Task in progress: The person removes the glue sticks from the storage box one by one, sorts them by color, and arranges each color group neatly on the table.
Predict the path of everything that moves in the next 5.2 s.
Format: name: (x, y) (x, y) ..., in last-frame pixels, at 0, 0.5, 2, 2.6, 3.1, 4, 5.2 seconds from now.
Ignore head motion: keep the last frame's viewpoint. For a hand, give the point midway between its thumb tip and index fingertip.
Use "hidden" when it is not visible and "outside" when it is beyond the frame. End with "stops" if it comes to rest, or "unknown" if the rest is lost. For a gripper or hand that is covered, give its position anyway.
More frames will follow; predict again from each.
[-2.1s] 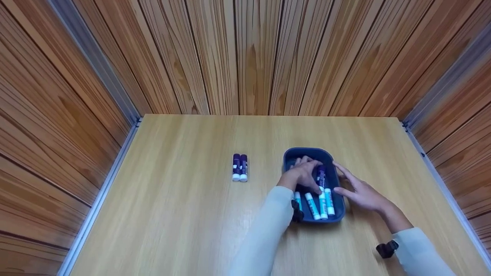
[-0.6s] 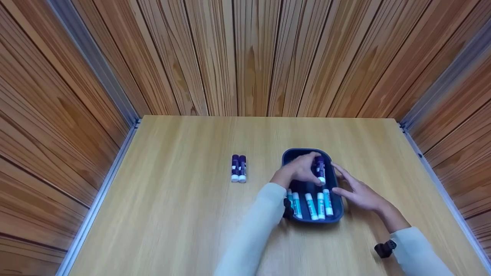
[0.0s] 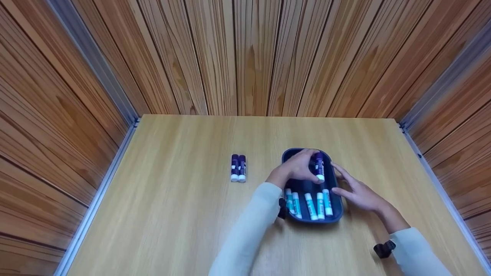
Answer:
purple glue stick: (320, 167) (315, 162) (259, 153) (240, 159) (230, 161) (227, 167) (227, 167)
left hand: (324, 165) (319, 160) (262, 152) (243, 157) (233, 161) (231, 167) (233, 163)

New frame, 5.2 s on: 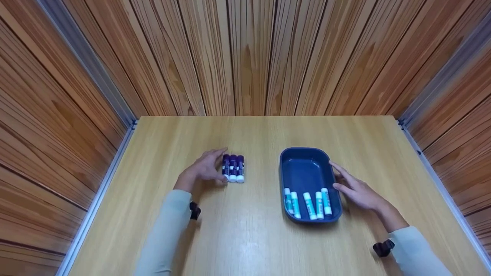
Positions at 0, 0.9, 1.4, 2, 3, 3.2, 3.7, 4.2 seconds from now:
left hand: (231, 163) (253, 161) (276, 169) (306, 177) (330, 197) stops

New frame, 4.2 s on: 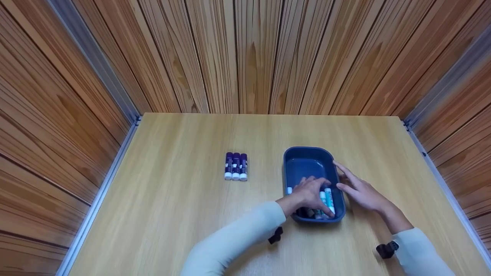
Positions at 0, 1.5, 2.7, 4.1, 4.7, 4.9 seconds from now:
teal and white glue stick: (330, 200) (330, 201) (329, 198) (321, 189) (317, 180) (314, 178)
left hand: (337, 199) (335, 201) (336, 197) (328, 188) (323, 177) (320, 177)

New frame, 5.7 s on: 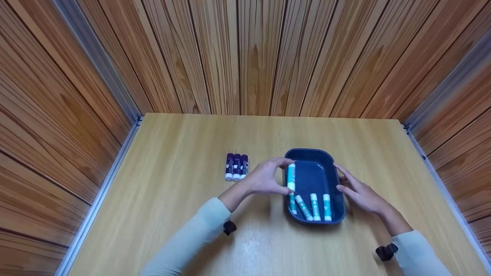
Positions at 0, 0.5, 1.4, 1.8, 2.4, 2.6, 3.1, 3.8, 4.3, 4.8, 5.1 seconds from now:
teal and white glue stick: (292, 177) (273, 174) (247, 185) (246, 198) (245, 202) (244, 201) stops
left hand: (298, 176) (279, 173) (253, 185) (252, 197) (251, 202) (250, 200) (250, 198) (258, 192) (275, 187) (297, 184) (310, 186)

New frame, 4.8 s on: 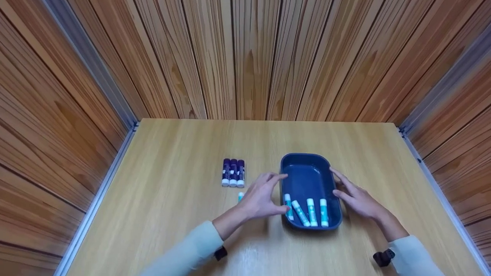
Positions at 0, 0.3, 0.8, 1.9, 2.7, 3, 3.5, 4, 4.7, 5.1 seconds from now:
left hand: (293, 190) (306, 191) (320, 192) (333, 203) (332, 209) stops

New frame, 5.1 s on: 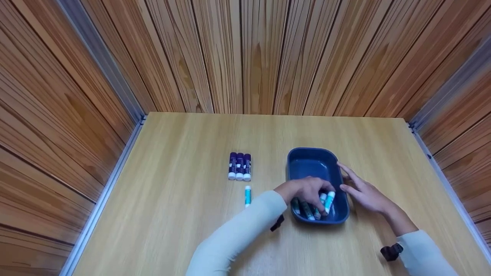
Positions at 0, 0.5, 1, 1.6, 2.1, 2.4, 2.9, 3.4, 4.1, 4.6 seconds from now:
teal and white glue stick: (328, 202) (330, 200) (329, 193) (318, 187) (306, 180) (298, 176) (280, 171) (263, 173) (247, 182) (242, 195)
left hand: (337, 202) (338, 199) (337, 192) (324, 187) (313, 180) (304, 175) (287, 171) (269, 173) (253, 181) (249, 194)

